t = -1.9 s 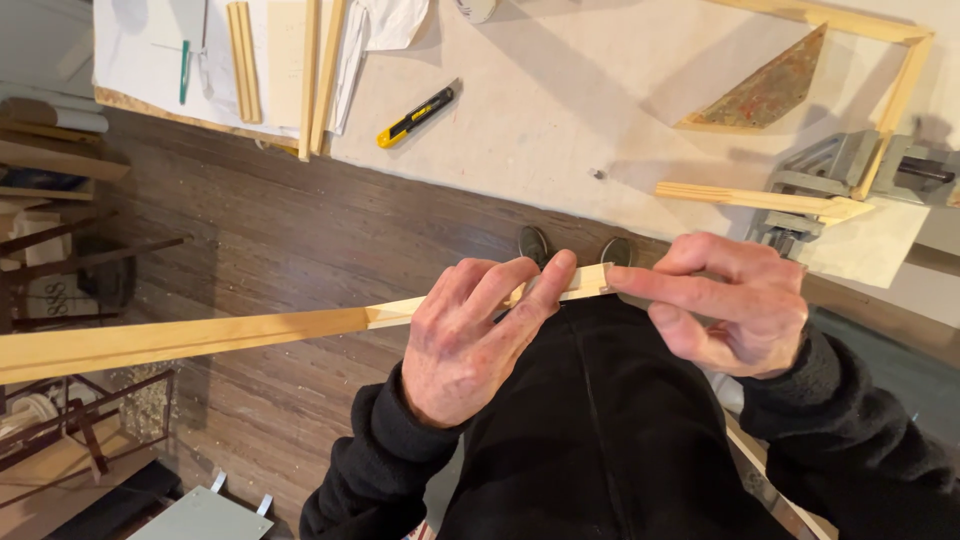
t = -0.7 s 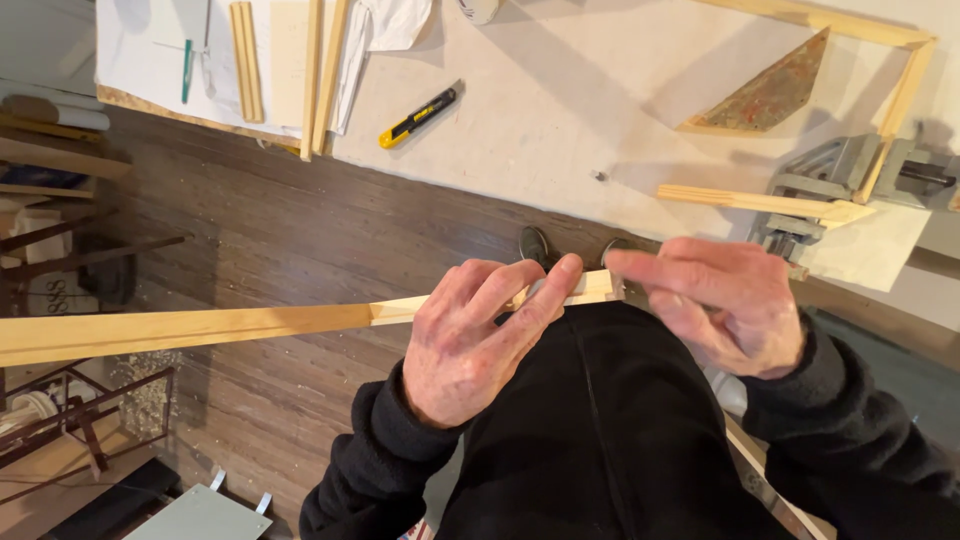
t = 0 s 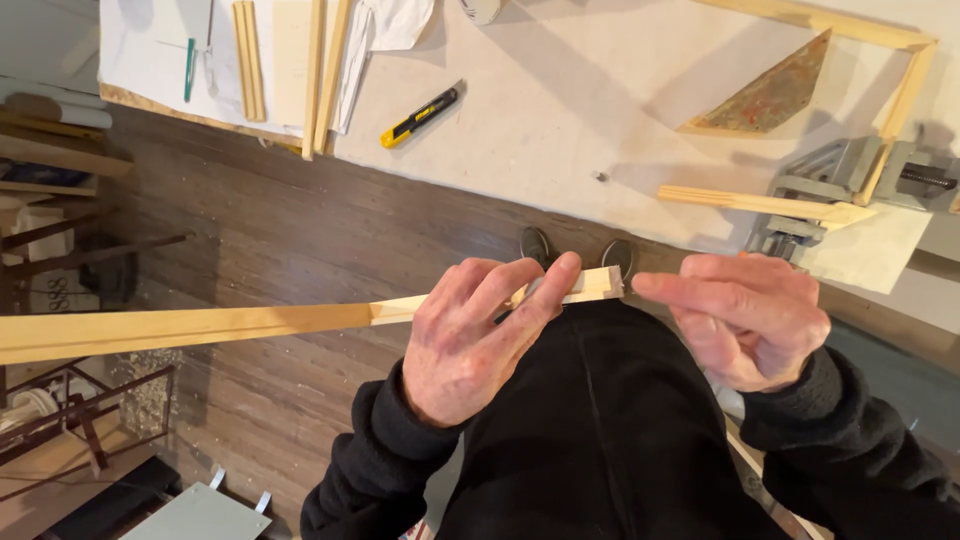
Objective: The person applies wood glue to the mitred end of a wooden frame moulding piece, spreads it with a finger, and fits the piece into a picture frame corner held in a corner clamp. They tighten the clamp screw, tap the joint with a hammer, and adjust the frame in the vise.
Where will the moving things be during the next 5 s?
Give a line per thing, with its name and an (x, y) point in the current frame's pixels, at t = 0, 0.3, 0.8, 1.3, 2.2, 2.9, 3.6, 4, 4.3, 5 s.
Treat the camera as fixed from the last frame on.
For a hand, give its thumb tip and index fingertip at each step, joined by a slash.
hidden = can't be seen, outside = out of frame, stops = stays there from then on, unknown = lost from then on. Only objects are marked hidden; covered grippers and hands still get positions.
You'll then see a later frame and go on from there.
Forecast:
L-shaped wooden frame half: (341, 316) (338, 316) (346, 311) (309, 294) (280, 181) (689, 266) (638, 165) (635, 171) (615, 174) (629, 131)
left hand: (544, 308)/(571, 261) (542, 308)/(572, 259) (547, 303)/(570, 250) (479, 282)/(500, 241) (462, 283)/(505, 253) (732, 4)/outside (611, 122)/(607, 93) (608, 128)/(609, 101) (605, 132)/(605, 109) (576, 126)/(738, 23)
right hand: (677, 296)/(653, 270) (680, 312)/(647, 277) (654, 363)/(631, 285) (613, 276)/(589, 261) (576, 262)/(585, 238) (833, 281)/(896, 222) (786, 207)/(799, 140) (765, 210)/(773, 149) (777, 212)/(797, 150) (635, 290)/(667, 189)

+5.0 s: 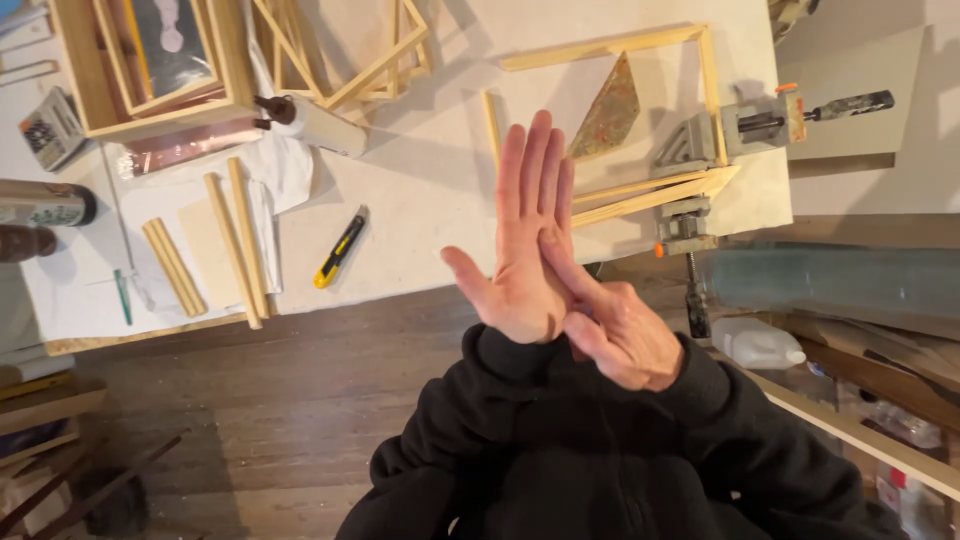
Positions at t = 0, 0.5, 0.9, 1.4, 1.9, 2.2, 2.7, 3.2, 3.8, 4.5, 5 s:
L-shaped wooden frame half: (582, 198) (582, 198) (582, 198) (582, 198) (616, 184) (600, 165) (615, 156) stops
L-shaped wooden frame half: (657, 39) (657, 39) (657, 39) (657, 39) (657, 39) (657, 39) (675, 32) (668, 31) (667, 28) (664, 33) (655, 40)
rusty triangular plate: (609, 112) (609, 112) (609, 112) (609, 112) (609, 112) (609, 112) (628, 113) (695, 126) (688, 133) (699, 125) (696, 130)
left hand: (443, 254)/(518, 135) (531, 314)/(652, 145) (806, 251)/(956, 125) (891, 280)/(878, 226) (601, 223)/(611, 198) (596, 224)/(611, 196) (599, 135)/(601, 108) (661, 145)/(664, 113) (654, 152)/(660, 118) (667, 142)/(672, 110) (668, 142)/(673, 113)
right hand: (568, 327)/(551, 240) (638, 368)/(666, 254) (752, 391)/(803, 295) outside/(950, 251) (772, 205)/(766, 193) (765, 187)/(760, 180) (718, 100)/(730, 70) (710, 100)/(721, 52) (712, 96)/(724, 51) (712, 100)/(722, 50) (707, 92)/(717, 52)

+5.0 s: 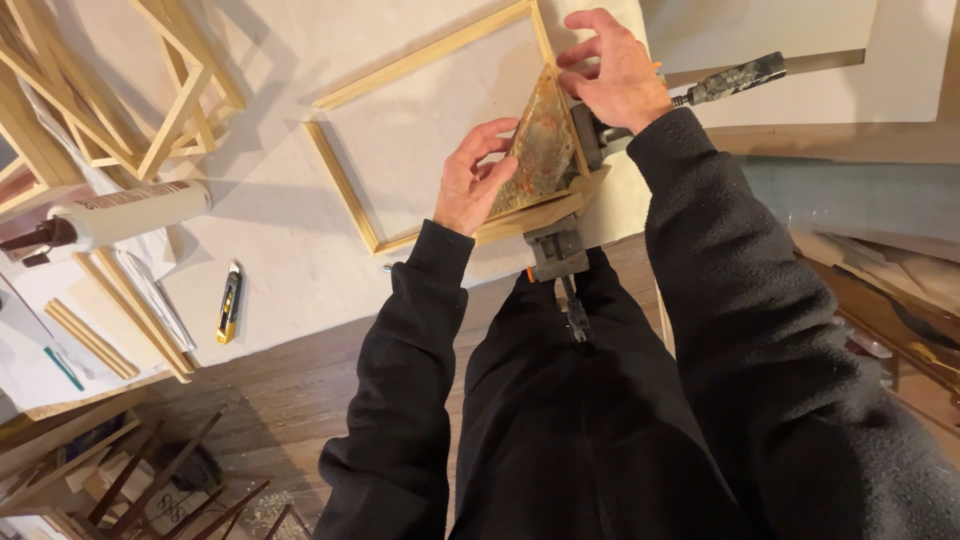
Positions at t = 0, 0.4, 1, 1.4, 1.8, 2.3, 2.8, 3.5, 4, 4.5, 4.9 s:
L-shaped wooden frame half: (402, 240) (402, 240) (402, 240) (391, 238) (378, 253) (384, 251) (390, 254) (404, 237) (402, 237) (396, 238) (392, 240)
L-shaped wooden frame half: (480, 29) (482, 30) (400, 69) stops
rusty triangular plate: (540, 147) (544, 148) (548, 152) (527, 171) (526, 180) (543, 167) (543, 167) (539, 150) stops
wooden strip with mitred end: (528, 219) (528, 219) (528, 219) (514, 223) (518, 226) (531, 227) (531, 221) (559, 211) stops
left hand: (515, 161)/(515, 124) (518, 159)/(519, 125) (516, 160)/(516, 127) (480, 264)/(474, 209) (458, 258)/(474, 219) (464, 259)/(467, 228) (465, 255)/(470, 230) (525, 243)/(552, 219) stops
right hand: (564, 79)/(570, 21) (565, 78)/(571, 28) (573, 83)/(572, 36) (545, 195)/(506, 144) (547, 194)/(502, 156) (607, 264)/(609, 247) (606, 307)/(608, 294) (571, 350)/(597, 321) (589, 337)/(590, 330) (583, 334)/(586, 327) (577, 333)/(586, 324)

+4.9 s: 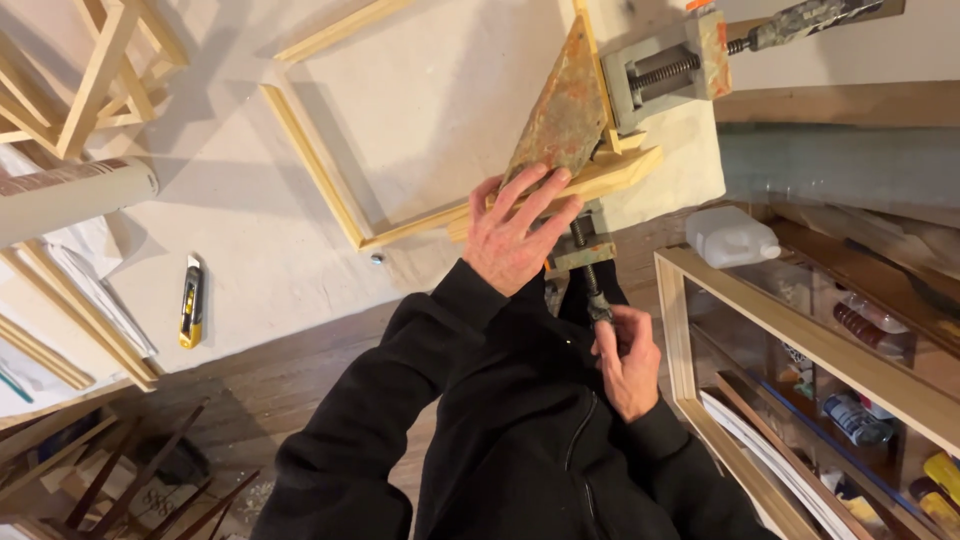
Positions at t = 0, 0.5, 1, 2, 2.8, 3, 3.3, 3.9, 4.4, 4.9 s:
L-shaped wooden frame half: (399, 233) (406, 232) (412, 229) (404, 234) (407, 239) (413, 231) stops
L-shaped wooden frame half: (381, 9) (381, 9) (381, 9) (381, 9) outside outside stops
wooden strip with mitred end: (578, 183) (581, 182) (577, 180) (582, 187) (520, 223) (524, 217) (525, 211) (524, 218) (521, 216) (517, 213)
grey screw clamp with orange button: (581, 241) (582, 241) (582, 240) (587, 242) (607, 248) stops
grey screw clamp with orange button: (669, 71) (669, 71) (669, 71) (669, 71) (669, 71) (669, 71) (672, 64) (670, 72) (664, 68) (651, 83)
left hand: (549, 218)/(574, 197) (554, 216)/(578, 196) (557, 216)/(575, 196) (560, 216)/(579, 198) (612, 214)/(613, 153) (615, 207)/(617, 150) (616, 205)/(617, 150) (614, 198)/(615, 147) stops
right hand: (604, 319)/(610, 307) (611, 322)/(610, 313) (608, 326)/(612, 309) (624, 313)/(591, 318) outside outside (764, 65)/(775, 7) (790, 56)/(791, 11) (787, 52)/(779, 4) (780, 16)/(768, 60)

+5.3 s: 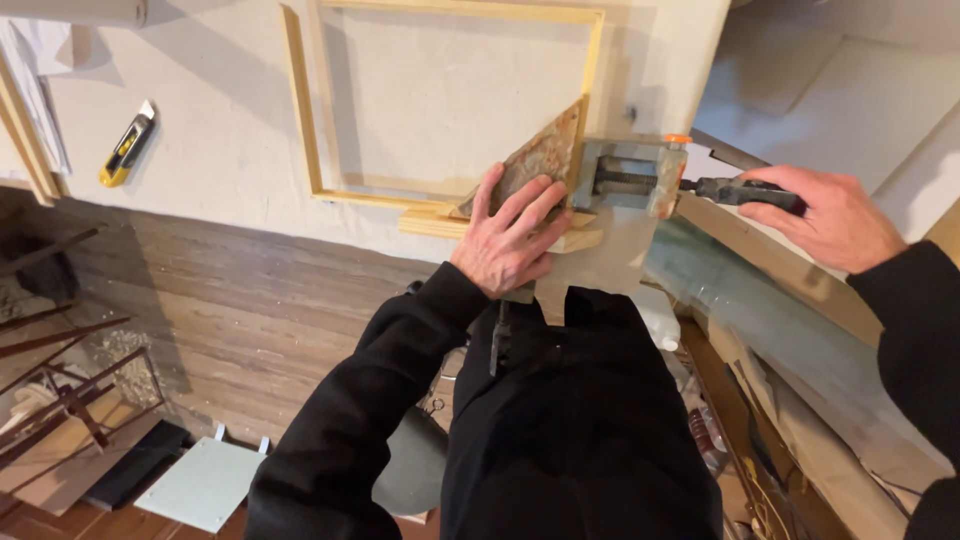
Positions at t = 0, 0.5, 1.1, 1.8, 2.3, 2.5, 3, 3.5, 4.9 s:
L-shaped wooden frame half: (354, 198) (356, 201) (351, 199) (336, 207) (283, 154) (282, 161) (290, 172) (292, 175) (351, 237)
rusty triangular plate: (543, 156) (544, 154) (540, 147) (560, 145) (555, 147) (551, 144) (518, 193) stops
wooden strip with mitred end: (465, 228) (466, 225) (460, 217) (569, 232) (561, 227) (558, 224) (511, 230) (501, 230) (463, 236)
grey screw clamp with orange button: (509, 303) (509, 303) (509, 303) (509, 303) (511, 271) (508, 275) (494, 291) stops
left hand: (545, 257)/(565, 218) (545, 254)/(566, 214) (540, 253)/(563, 214) (543, 250)/(572, 208) (538, 245)/(564, 211) (537, 244)/(561, 210) (476, 220)/(501, 188) (406, 221)/(430, 209) (415, 228)/(435, 213)
right hand: (747, 214)/(747, 182) (755, 194)/(754, 192) (699, 197)/(728, 175) (662, 305)/(655, 299) (500, 329)/(500, 337) (490, 329)/(518, 330) (476, 269)/(564, 256) (477, 275)/(553, 257) (475, 281)/(512, 268)

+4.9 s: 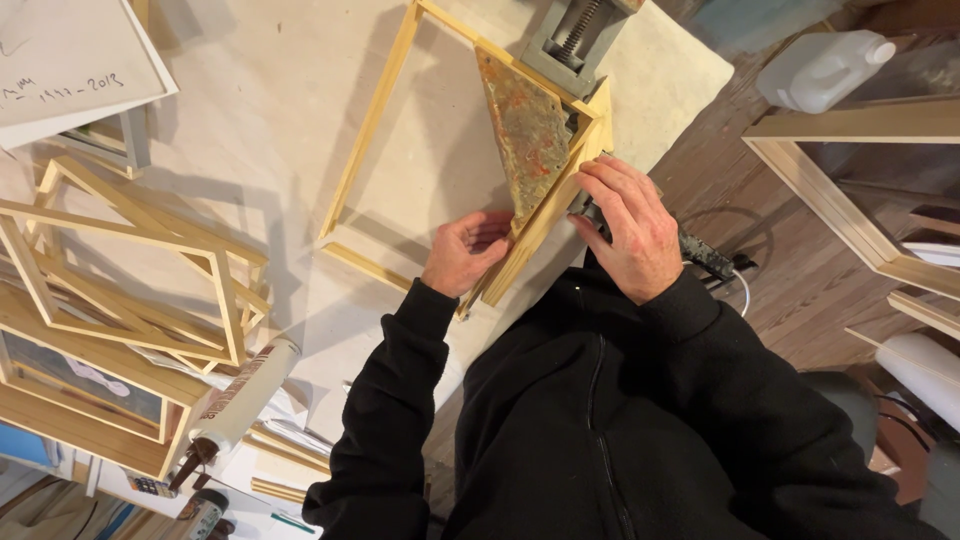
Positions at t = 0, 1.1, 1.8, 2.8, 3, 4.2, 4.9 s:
L-shaped wooden frame half: (474, 293) (503, 278) (501, 275) (497, 276) (474, 279) (466, 284) (496, 260)
left hand: (508, 242)/(511, 219) (501, 244)/(504, 217) (497, 244)/(498, 218) (495, 243)/(498, 214) (493, 244)/(496, 214) (484, 250)/(488, 222) (495, 214)/(497, 189)
right hand: (574, 220)/(579, 174) (617, 159)/(634, 129) (620, 138)/(656, 126) (616, 140)/(655, 114) (621, 144)/(658, 114) (689, 264)/(669, 282) (682, 258)/(665, 270)

